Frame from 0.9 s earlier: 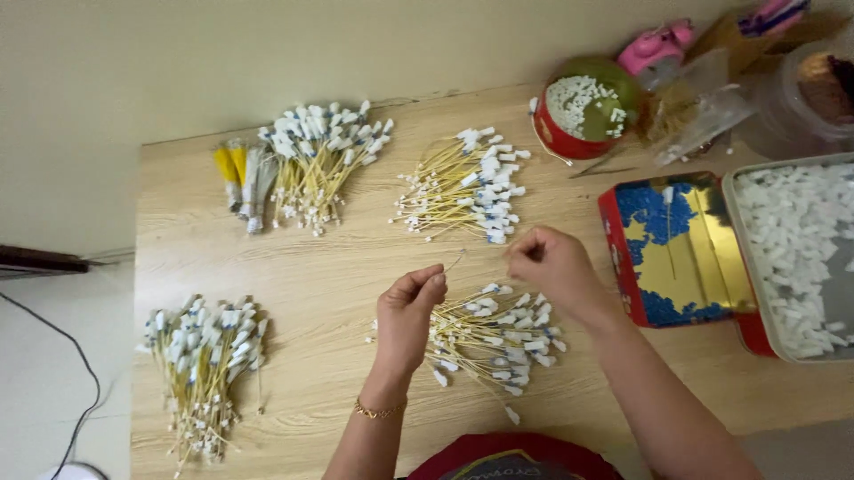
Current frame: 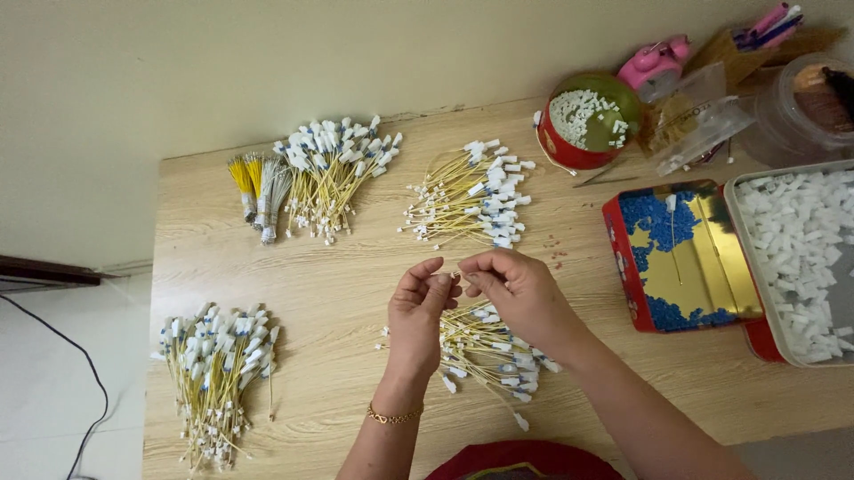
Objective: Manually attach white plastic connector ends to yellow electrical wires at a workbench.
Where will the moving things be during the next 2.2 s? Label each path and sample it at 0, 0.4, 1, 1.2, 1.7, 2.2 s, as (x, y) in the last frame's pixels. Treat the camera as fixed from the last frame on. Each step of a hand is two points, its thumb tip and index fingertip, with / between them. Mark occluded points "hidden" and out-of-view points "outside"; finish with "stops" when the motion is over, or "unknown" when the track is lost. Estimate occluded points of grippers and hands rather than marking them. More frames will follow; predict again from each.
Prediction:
yellow wire with white connector: (451, 277) (455, 276) (458, 281) (455, 280) (456, 285) (463, 240)
left hand: (444, 277)/(439, 261) (448, 277)/(443, 259) (457, 286)/(450, 261) (456, 282)/(449, 257) (458, 290)/(453, 255) (428, 245)/(428, 231)
right hand: (469, 279)/(460, 271) (465, 276)/(463, 272) (468, 286)/(468, 286) (463, 285)/(462, 285) (467, 300)/(462, 291) (564, 249)/(567, 243)

